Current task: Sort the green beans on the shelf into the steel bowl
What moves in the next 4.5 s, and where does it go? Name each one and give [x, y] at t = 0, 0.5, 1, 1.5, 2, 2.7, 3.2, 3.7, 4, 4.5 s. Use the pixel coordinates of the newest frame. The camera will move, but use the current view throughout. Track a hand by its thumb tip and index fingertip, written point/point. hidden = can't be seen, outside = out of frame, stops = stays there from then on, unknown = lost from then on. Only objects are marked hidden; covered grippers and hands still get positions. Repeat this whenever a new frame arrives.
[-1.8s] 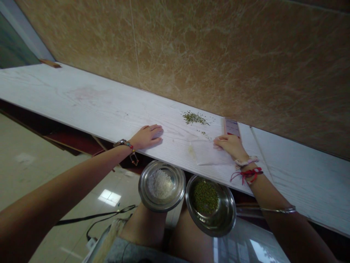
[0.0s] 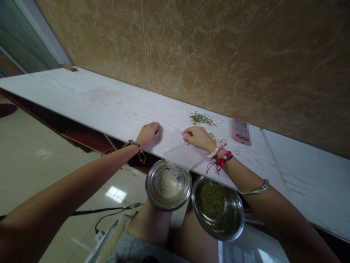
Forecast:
clear plastic lid: [185, 154] [207, 148] [228, 132] [231, 131] [225, 139] [225, 160] [249, 158] [245, 158] stops
small scatter of green beans: [213, 137] [213, 137] [213, 137] [213, 137] [219, 138] [230, 147] stops
left hand: [157, 132]/[160, 128] [157, 131]/[160, 127] [162, 134]/[168, 129] [174, 133]/[176, 131] [178, 135]/[182, 131] [180, 138]/[183, 134] stops
right hand: [184, 138]/[180, 139] [204, 129]/[200, 127] [236, 126]/[231, 120] [240, 132]/[231, 126] [227, 138]/[217, 135] [236, 173]/[225, 169] [263, 173]/[253, 163] [259, 168]/[248, 162] [261, 165]/[247, 159] [260, 165]/[246, 159]

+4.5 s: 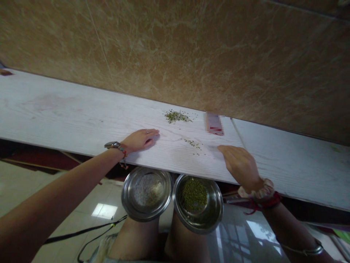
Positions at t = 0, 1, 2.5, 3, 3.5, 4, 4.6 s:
clear plastic lid: [214, 149] [214, 149] [204, 157] [216, 158] [205, 159] [205, 177] [211, 145]
small scatter of green beans: [192, 145] [192, 145] [190, 147] [195, 153] [195, 155] [191, 143] [191, 143]
left hand: [153, 140]/[158, 135] [153, 140]/[159, 135] [153, 141]/[159, 137] [160, 148]/[162, 140] [160, 150]/[165, 141] stops
right hand: [226, 154]/[215, 150] [228, 155]/[216, 150] [217, 160]/[207, 158] [228, 161]/[218, 156] [215, 162]/[202, 157] [219, 182]/[207, 179] [221, 146]/[213, 142]

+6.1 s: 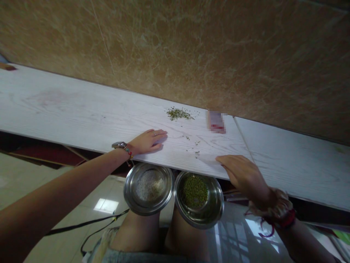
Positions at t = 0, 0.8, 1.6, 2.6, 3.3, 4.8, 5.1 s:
clear plastic lid: [209, 160] [216, 159] [212, 159] [217, 165] [215, 164] [214, 160] [212, 161]
small scatter of green beans: [195, 148] [196, 152] [196, 152] [197, 155] stops
right hand: [226, 164]/[215, 162] [230, 163]/[220, 158] [230, 163]/[216, 160] [237, 169]/[222, 165] [235, 171]/[220, 168] [228, 162]/[219, 159] [226, 160]/[217, 159]

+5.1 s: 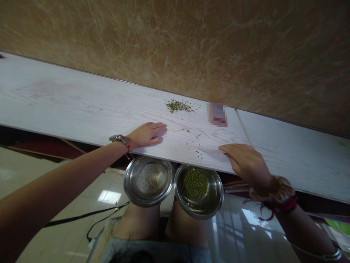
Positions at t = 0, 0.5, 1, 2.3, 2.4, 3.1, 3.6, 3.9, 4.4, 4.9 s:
clear plastic lid: [213, 153] [215, 156] [213, 156] [212, 161] [212, 160] [211, 164] [221, 148] [220, 151] stops
small scatter of green beans: [197, 149] [198, 150] [197, 150] [193, 137] stops
left hand: [161, 138]/[165, 131] [161, 138]/[166, 131] [161, 138]/[166, 131] [163, 142]/[169, 141] [163, 142]/[169, 140] [161, 140]/[167, 135] stops
right hand: [227, 152]/[218, 151] [233, 157]/[219, 155] [226, 157]/[216, 155] [231, 165]/[219, 162] [228, 163]/[216, 159] [229, 169]/[218, 166] [223, 160]/[218, 157] [202, 175]/[197, 175] [196, 175]/[191, 174] [197, 173]/[195, 176]

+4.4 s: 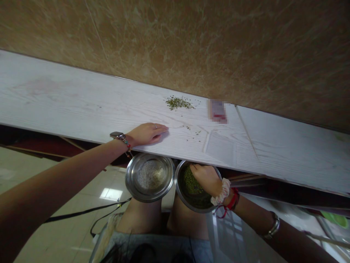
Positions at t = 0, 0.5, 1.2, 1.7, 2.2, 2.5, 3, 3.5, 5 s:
right hand: [196, 171]/[192, 170] [197, 169]/[196, 172] [206, 141]/[202, 142] [198, 165]/[196, 167] [200, 170]/[195, 169] [200, 170]/[195, 170] [202, 174]/[201, 175] [198, 169]/[197, 170] [200, 174]/[200, 176]

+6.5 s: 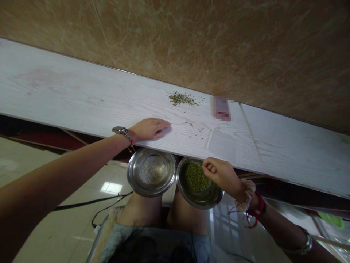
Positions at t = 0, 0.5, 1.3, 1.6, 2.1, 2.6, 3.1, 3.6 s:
clear plastic lid: [224, 145] [224, 145] [224, 145] [224, 143] [221, 149] [225, 137] [217, 142] [215, 142]
right hand: [204, 167]/[204, 170] [205, 157]/[204, 155] [206, 165]/[203, 165] [218, 154]/[215, 147] [230, 161]/[220, 154] [236, 140]/[227, 136] [234, 145]/[221, 143] [234, 145]/[218, 142]

